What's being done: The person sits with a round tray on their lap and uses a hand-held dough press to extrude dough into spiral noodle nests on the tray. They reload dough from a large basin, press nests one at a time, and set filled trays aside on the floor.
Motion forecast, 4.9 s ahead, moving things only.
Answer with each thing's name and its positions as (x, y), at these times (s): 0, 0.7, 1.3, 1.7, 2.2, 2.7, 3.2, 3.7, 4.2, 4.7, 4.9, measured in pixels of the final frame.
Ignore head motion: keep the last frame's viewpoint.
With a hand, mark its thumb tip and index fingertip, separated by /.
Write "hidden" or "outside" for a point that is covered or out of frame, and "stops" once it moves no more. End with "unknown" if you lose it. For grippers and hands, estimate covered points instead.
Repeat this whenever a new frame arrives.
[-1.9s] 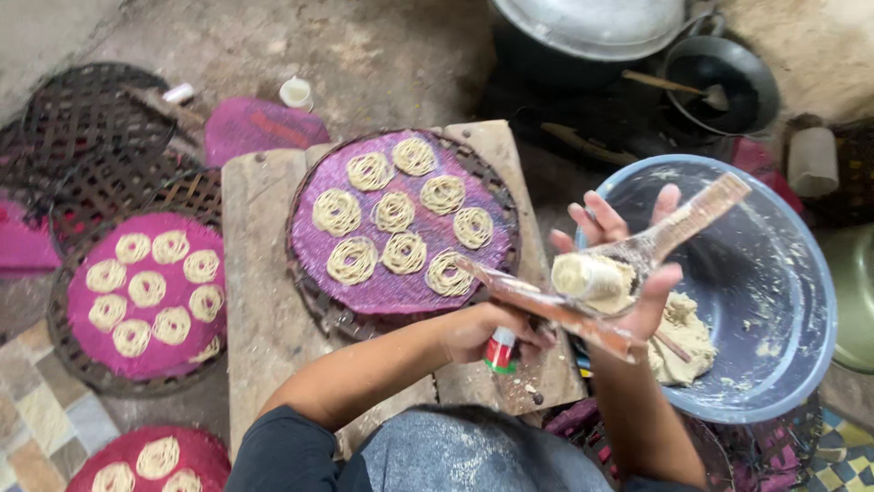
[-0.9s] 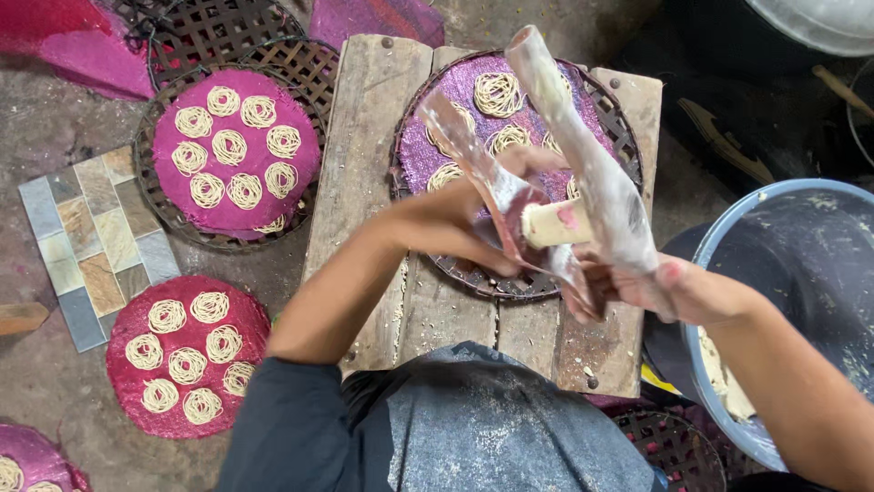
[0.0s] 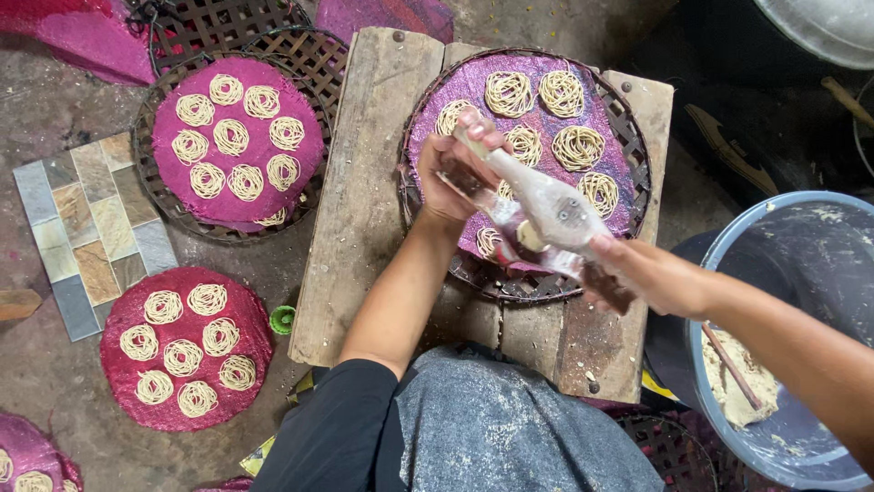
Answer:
wooden hand-held dough press: (544, 219) (550, 190) (605, 198) (595, 279) (375, 258) (394, 273) (368, 277) (308, 268) (255, 274) (294, 254) (352, 212)
round pink-purple mesh mat: hidden hidden hidden hidden hidden outside (578, 468) (763, 462) (587, 179) (525, 171) (529, 160)
left hand: (447, 139)/(459, 126) (448, 100)/(480, 103) (471, 233)/(472, 183) (460, 274)/(455, 227) (437, 291)/(433, 263) (445, 309)/(438, 290) (429, 300)/(412, 290) (378, 273)/(366, 267) (312, 270)/(303, 262) (337, 260)/(323, 242) (380, 232)/(365, 202)
right hand: (598, 238)/(586, 285) (599, 220)/(591, 255) (649, 250)/(602, 255) (616, 333)/(574, 304) (700, 470)/(635, 418) (588, 433)/(598, 424) (609, 461)/(611, 450) (789, 431)/(803, 439) (502, 127)/(497, 99) (442, 126)/(421, 83) (458, 170)/(437, 142)

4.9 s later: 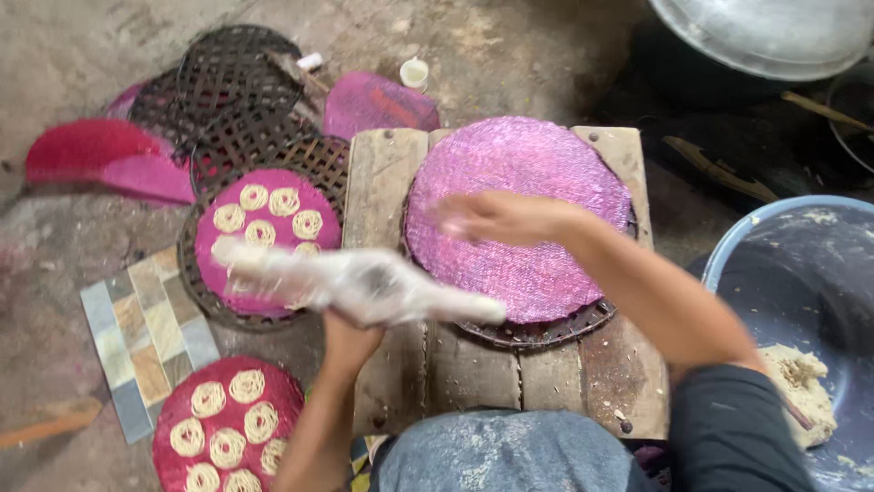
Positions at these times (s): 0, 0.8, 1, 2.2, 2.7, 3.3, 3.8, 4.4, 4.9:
wooden hand-held dough press: (366, 284) (501, 223) (487, 226) (504, 190) (490, 216) (458, 158) (463, 153) (471, 140) (479, 152)
left hand: (394, 299)/(376, 274) (373, 162)/(400, 165) (362, 168)/(390, 174) (451, 194)/(465, 197) (356, 156)/(410, 143) (331, 125)/(367, 133) (339, 118)/(370, 126) (401, 147)/(428, 153) (365, 97)/(400, 87)
right hand: (452, 233)/(432, 212) (556, 228)/(566, 276) (531, 237)/(551, 277) (540, 204)/(544, 219) (544, 207)/(551, 257) (491, 164)/(508, 193) (498, 157)/(515, 166) (500, 151)/(504, 149) (522, 144)/(535, 190)

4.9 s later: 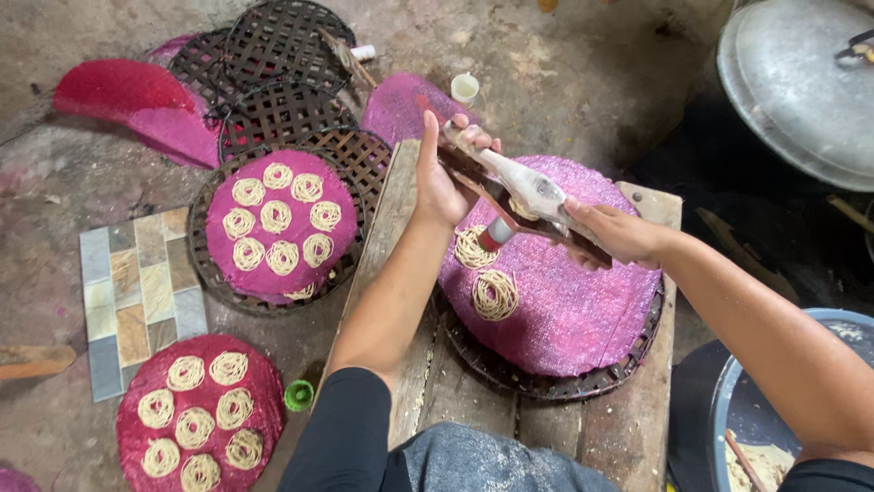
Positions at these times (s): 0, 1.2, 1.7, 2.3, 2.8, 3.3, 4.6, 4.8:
wooden hand-held dough press: (527, 200) (537, 149) (556, 141) (686, 280) (766, 372) (735, 349) (660, 315) (554, 357)
left hand: (425, 120)/(464, 119) (445, 80)/(491, 84) (494, 169)/(491, 154) (507, 269)/(506, 268) (481, 267)/(483, 262) (453, 334)/(421, 296) (420, 262)/(397, 209) (512, 373)/(539, 310)
right hand: (571, 201)/(572, 247) (570, 162)/(574, 165) (581, 165)/(588, 162) (738, 364)/(661, 345) (797, 447)/(702, 416) (732, 417)/(679, 364) (636, 335)/(624, 308) (566, 412)/(568, 350)

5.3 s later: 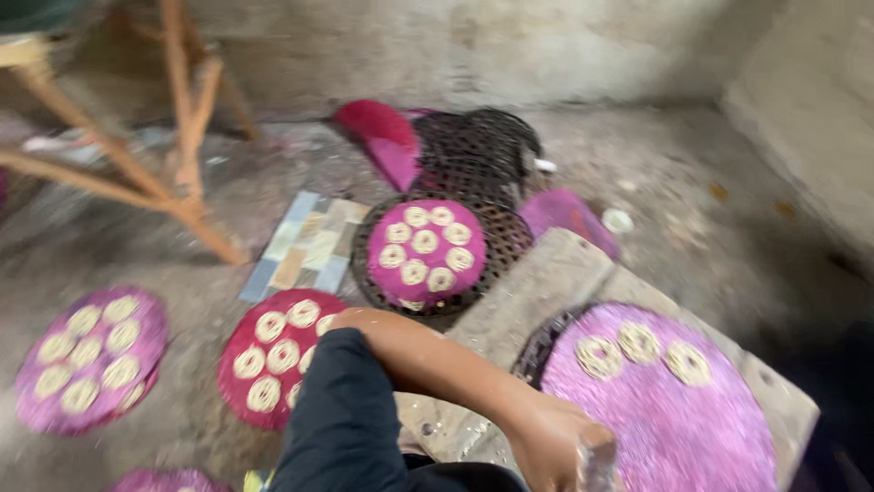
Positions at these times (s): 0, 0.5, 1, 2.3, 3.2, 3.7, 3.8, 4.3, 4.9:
wooden hand-held dough press: (597, 462) (574, 324) (623, 461) outside outside outside outside outside (645, 445)
thin wooden spatula stick: outside outside outside outside outside outside outside outside (700, 491)
left hand: outside/(570, 485) (564, 365)/(573, 368) (584, 488)/(584, 484) outside outside outside outside outside (635, 476)/(662, 447)
right hand: outside/(657, 480) (616, 401)/(609, 376) outside outside outside outside outside outside outside

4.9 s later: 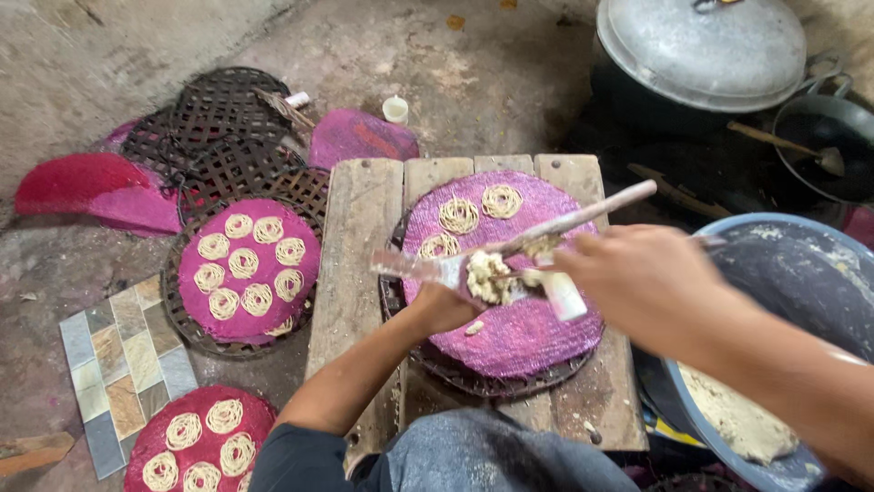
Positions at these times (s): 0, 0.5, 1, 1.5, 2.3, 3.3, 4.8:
wooden hand-held dough press: (492, 267) (449, 258) (409, 240) (433, 233) (442, 267) (440, 230) (387, 299)
thin wooden spatula stick: (526, 275) (501, 256) (502, 244) (503, 252) (489, 283) (494, 307) (711, 387)
small scrap of dough: (474, 328) (474, 328) (474, 328) (474, 328) (474, 328) (474, 328) (502, 309)
left hand: (499, 294)/(503, 257) (451, 273)/(444, 232) (432, 251)/(415, 221) (450, 249)/(432, 217) (450, 293)/(447, 265) (451, 248)/(426, 221) (410, 329)/(404, 306)
right hand: (590, 285)/(559, 255) (580, 274)/(543, 240) (548, 269)/(539, 239) (521, 284)/(507, 259) (516, 288)/(504, 264) (514, 326)/(504, 292) (509, 316)/(510, 310)

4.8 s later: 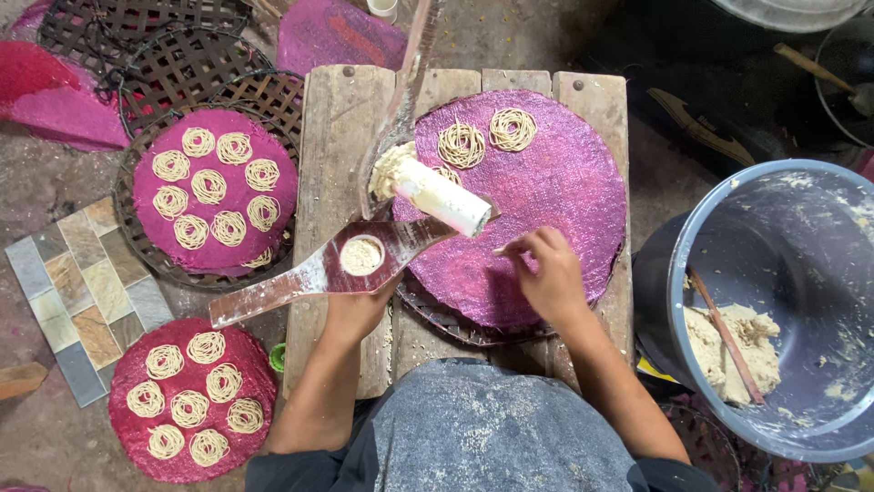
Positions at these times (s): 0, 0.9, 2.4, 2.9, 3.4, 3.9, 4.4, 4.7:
wooden hand-held dough press: (376, 235) (562, 287) (487, 204) (487, 201) (523, 188) (536, 171) (533, 160) (531, 165)
left hand: (401, 269)/(395, 244) (516, 336)/(536, 284) (373, 138)/(390, 127) (369, 123)/(392, 120) (415, 126)/(468, 132) (427, 218)/(437, 202) (401, 69)/(439, 83) (412, 82)/(442, 91)
right hand: (509, 257)/(510, 251) (686, 267)/(593, 185) (555, 227)/(540, 237) (549, 224)/(543, 269) (583, 208)/(587, 211) (596, 203)/(563, 222) (592, 172)/(592, 200) (586, 170)/(591, 229)

